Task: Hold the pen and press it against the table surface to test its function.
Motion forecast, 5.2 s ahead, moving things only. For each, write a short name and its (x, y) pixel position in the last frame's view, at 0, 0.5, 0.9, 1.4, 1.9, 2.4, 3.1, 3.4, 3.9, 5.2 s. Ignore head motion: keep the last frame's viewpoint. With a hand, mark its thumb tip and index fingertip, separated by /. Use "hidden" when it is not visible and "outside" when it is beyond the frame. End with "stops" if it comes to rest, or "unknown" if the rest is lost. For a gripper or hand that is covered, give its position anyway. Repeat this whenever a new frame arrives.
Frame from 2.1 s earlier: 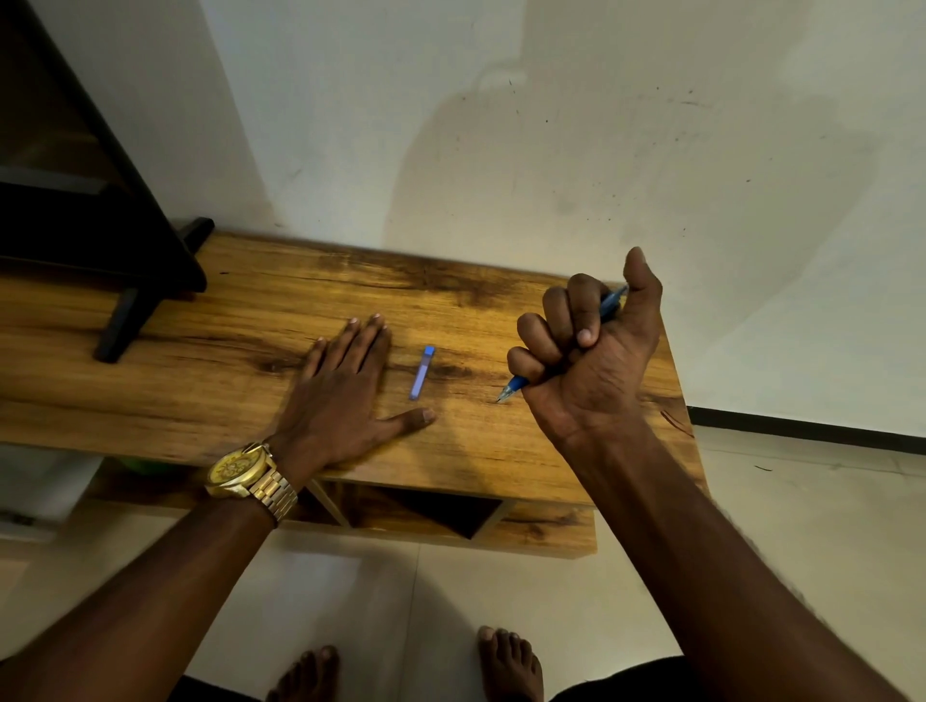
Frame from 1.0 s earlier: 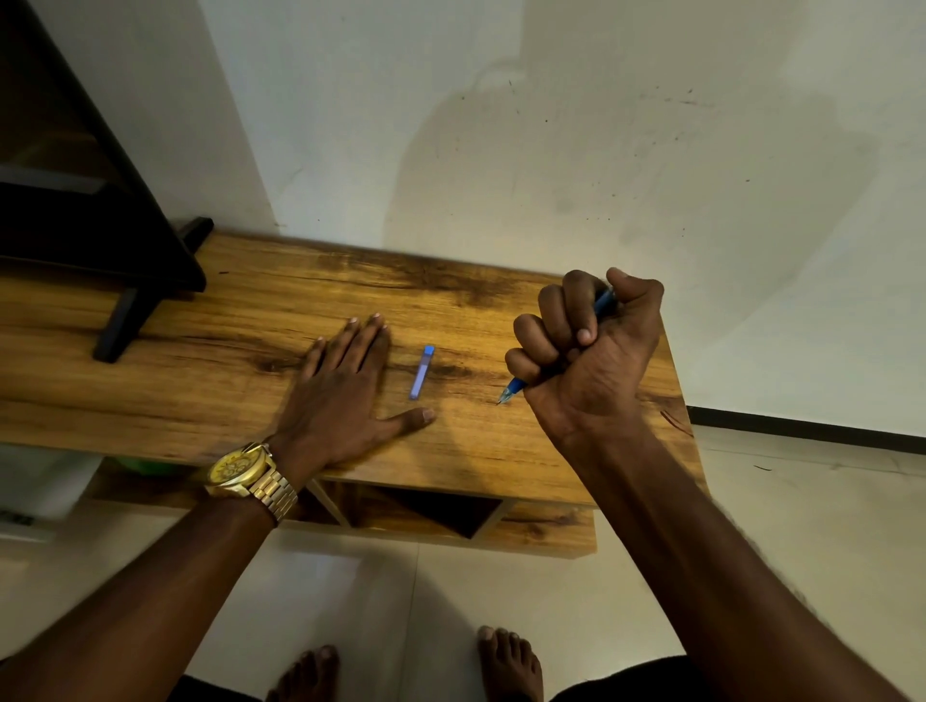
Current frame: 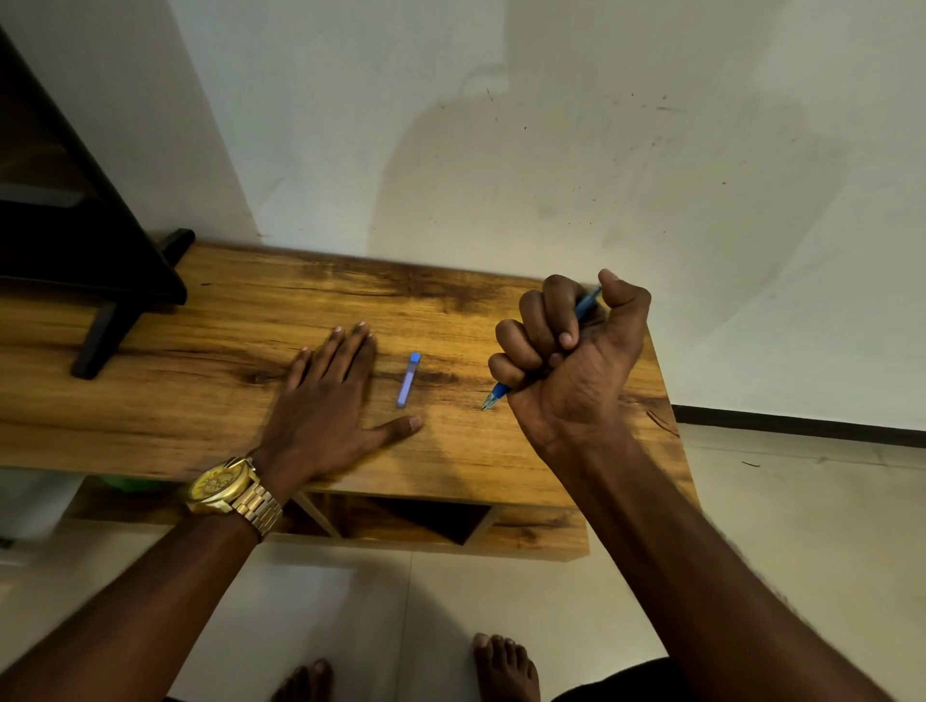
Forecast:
right hand: (586, 274)/(567, 341) (589, 281)/(579, 339) (592, 283)/(581, 339) (584, 279)/(572, 341) (580, 281)/(570, 341) (578, 283)/(569, 340) (576, 279)/(571, 334) (579, 276)/(570, 326) (572, 281)/(551, 297) (568, 286)/(546, 284)

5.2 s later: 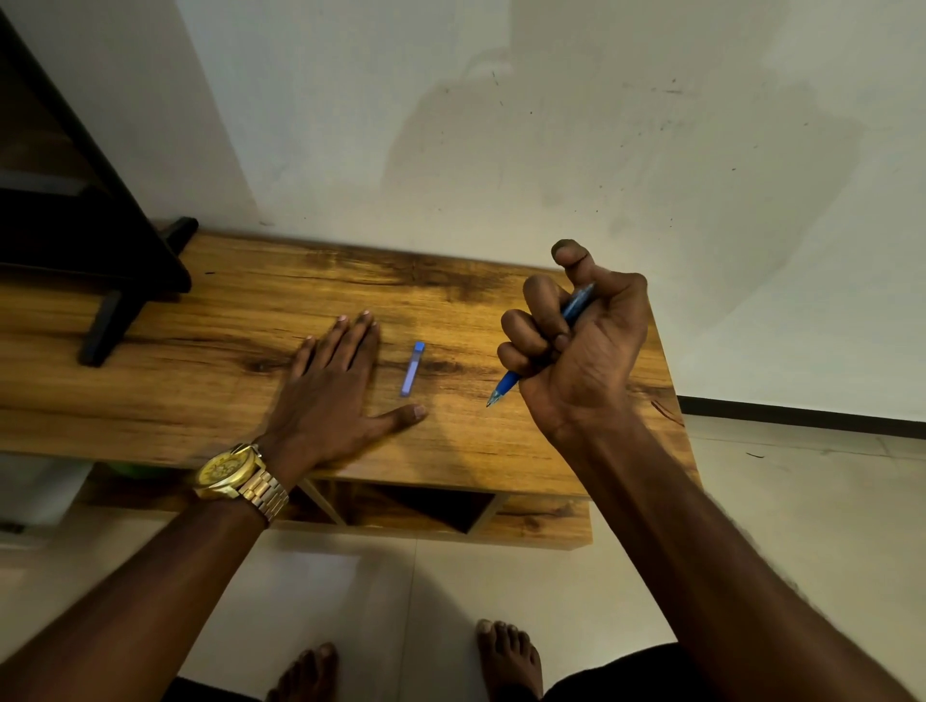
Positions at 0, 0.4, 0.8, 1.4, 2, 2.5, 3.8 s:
blue mechanical pencil: (544, 342) (539, 344) (540, 345) (530, 342) (541, 299) (557, 315) (570, 338)
right hand: (574, 272)/(552, 270) (572, 275)/(556, 273) (575, 278)/(558, 272) (557, 285)/(557, 282) (588, 239)/(576, 198) (625, 245)/(584, 304) (631, 272)/(609, 336)

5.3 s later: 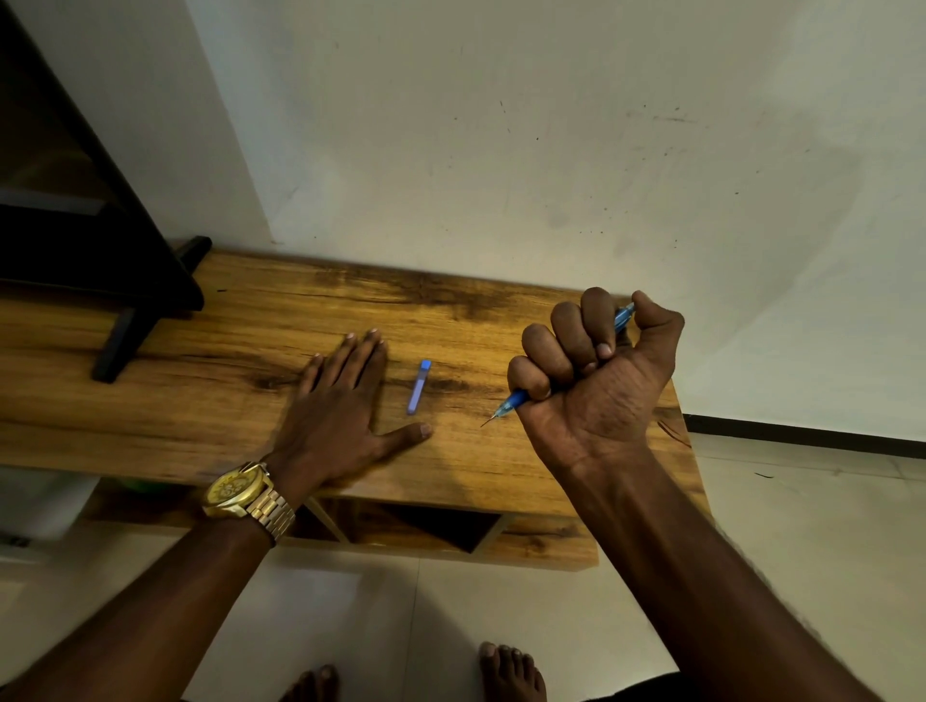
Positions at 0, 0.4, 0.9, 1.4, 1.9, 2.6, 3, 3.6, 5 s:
blue mechanical pencil: (563, 362) (561, 362) (566, 360) (564, 360) (563, 361) (565, 362) (568, 363) (582, 356) (566, 370)
left hand: (428, 424)/(382, 334) (428, 424)/(382, 334) (430, 423)/(382, 335) (429, 424)/(383, 334) (428, 424)/(382, 333) (429, 424)/(382, 334) (428, 425)/(381, 336) (423, 385)/(412, 363) (493, 392)/(481, 413)
right hand: (624, 293)/(603, 354) (617, 295)/(600, 357) (630, 293)/(602, 358) (624, 296)/(603, 356) (620, 295)/(601, 356) (621, 302)/(604, 355) (621, 302)/(604, 354) (651, 303)/(622, 348) (624, 315)/(605, 360)

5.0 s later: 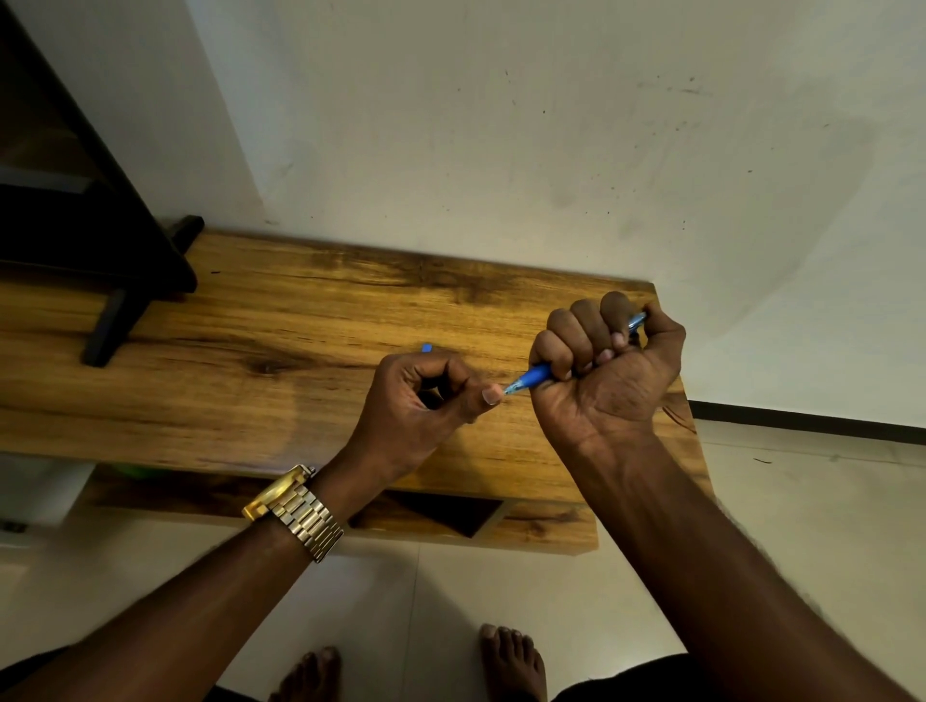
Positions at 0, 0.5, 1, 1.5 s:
blue mechanical pencil: (574, 353) (509, 307) (473, 374) (481, 380)
left hand: (499, 376)/(486, 398) (456, 363)/(455, 373) (420, 399)/(370, 311) (423, 412)/(371, 311)
right hand: (635, 297)/(616, 343) (510, 294)/(474, 292) (469, 362)/(481, 353) (511, 352)/(518, 317)

